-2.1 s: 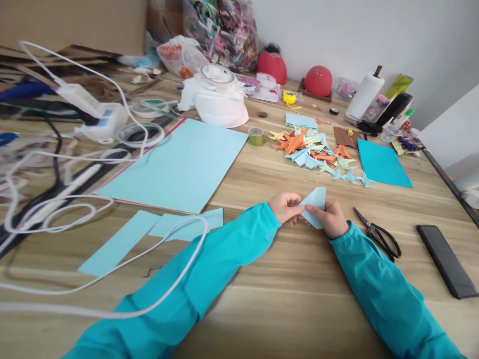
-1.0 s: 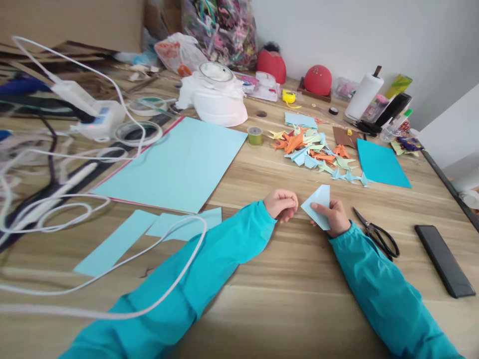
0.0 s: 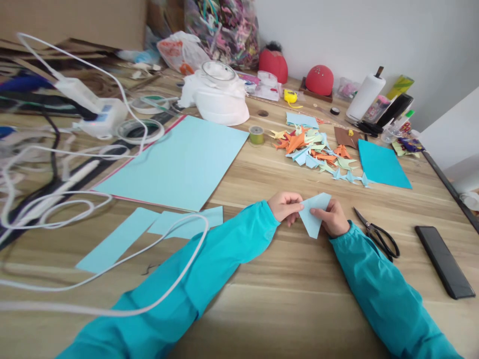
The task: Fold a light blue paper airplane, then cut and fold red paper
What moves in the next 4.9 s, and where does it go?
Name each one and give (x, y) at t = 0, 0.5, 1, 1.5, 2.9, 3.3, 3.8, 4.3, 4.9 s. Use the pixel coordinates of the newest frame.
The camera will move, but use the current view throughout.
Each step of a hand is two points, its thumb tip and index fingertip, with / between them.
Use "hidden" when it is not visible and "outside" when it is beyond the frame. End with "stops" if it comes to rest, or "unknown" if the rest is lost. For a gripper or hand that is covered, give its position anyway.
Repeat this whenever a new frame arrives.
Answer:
light blue folded paper: (314, 212) (313, 211) (314, 201) (312, 199) (310, 203) stops
left hand: (309, 207)/(302, 211) (310, 207)/(301, 210) (309, 200)/(304, 192) (310, 202)/(303, 192) (310, 199)/(302, 197) (312, 203)/(303, 200) (312, 200)/(302, 198) (308, 194)/(304, 201) (312, 199)/(302, 205)
right hand: (308, 211)/(306, 208) (309, 209)/(306, 208) (316, 199)/(311, 199) (315, 201)/(310, 199) (310, 203)/(311, 199) (313, 201)/(311, 204) (307, 209)/(307, 204) stops

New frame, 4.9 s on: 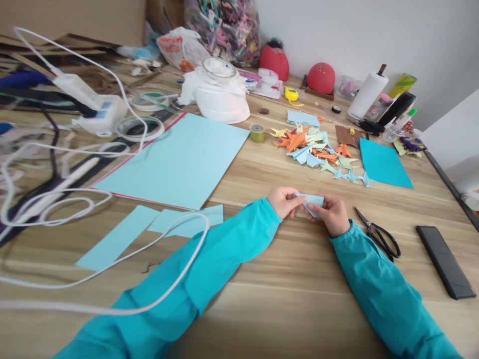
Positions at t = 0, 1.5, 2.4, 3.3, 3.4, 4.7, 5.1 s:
left hand: (313, 199)/(303, 205) (308, 204)/(306, 207) (310, 202)/(310, 191) (310, 197)/(307, 188) (311, 198)/(307, 191) (310, 206)/(311, 199) (312, 208)/(312, 200)
right hand: (307, 209)/(307, 201) (316, 197)/(317, 216) (326, 192)/(328, 209) (318, 197)/(321, 184) (314, 199)/(313, 194) (312, 202)/(313, 201) (311, 203)/(313, 200)

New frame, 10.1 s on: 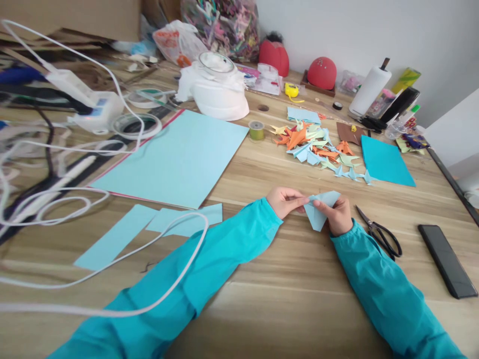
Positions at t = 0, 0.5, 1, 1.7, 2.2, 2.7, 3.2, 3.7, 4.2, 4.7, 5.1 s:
light blue folded paper: (319, 208) (318, 210) (316, 211) (315, 212) (311, 214) stops

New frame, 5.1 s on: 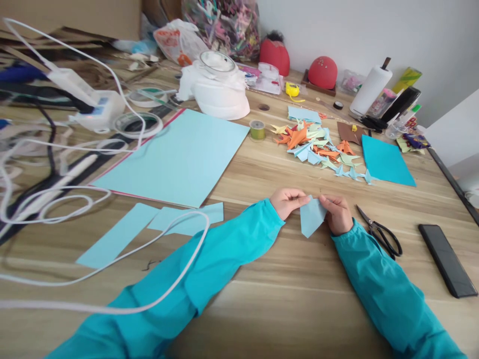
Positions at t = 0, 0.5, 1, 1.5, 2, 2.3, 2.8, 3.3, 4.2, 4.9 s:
left hand: (317, 199)/(309, 206) (316, 198)/(307, 204) (316, 200)/(305, 205) (314, 195)/(308, 202) (315, 196)/(300, 206) (317, 198)/(304, 205) (311, 188)/(301, 203) (313, 207)/(309, 207) (307, 210)/(307, 211) (310, 207)/(305, 209)
right hand: (319, 197)/(311, 202) (311, 205)/(312, 208) (311, 205)/(313, 209) (310, 206)/(312, 209) (306, 210)/(308, 209) (308, 208)/(310, 209) (309, 206)/(311, 208) (310, 205)/(312, 207) (312, 213)/(312, 210) (311, 209)/(311, 208)

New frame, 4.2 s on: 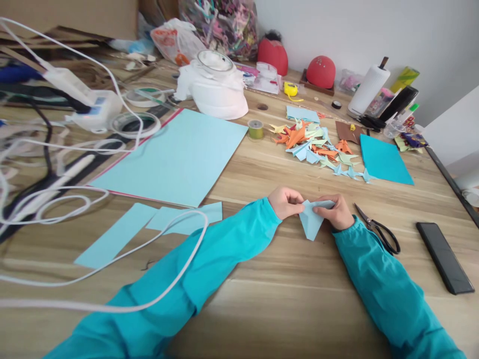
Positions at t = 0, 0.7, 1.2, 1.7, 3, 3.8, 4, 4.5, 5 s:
light blue folded paper: (313, 216) (314, 217) (315, 218) (317, 219) (303, 226) (300, 226) (300, 224) (302, 222) (302, 217)
left hand: (306, 209)/(305, 210) (309, 206)/(304, 208) (308, 211)/(303, 210) (307, 212)/(308, 212) (307, 209)/(301, 212) (311, 207)/(304, 212) (311, 206)/(304, 211) (311, 192)/(306, 208) (311, 198)/(298, 206)
right hand: (311, 212)/(311, 209) (309, 207)/(310, 207) (306, 213)/(309, 209) (309, 212)/(313, 209) (308, 211)/(310, 212) (308, 210)/(314, 219) stops

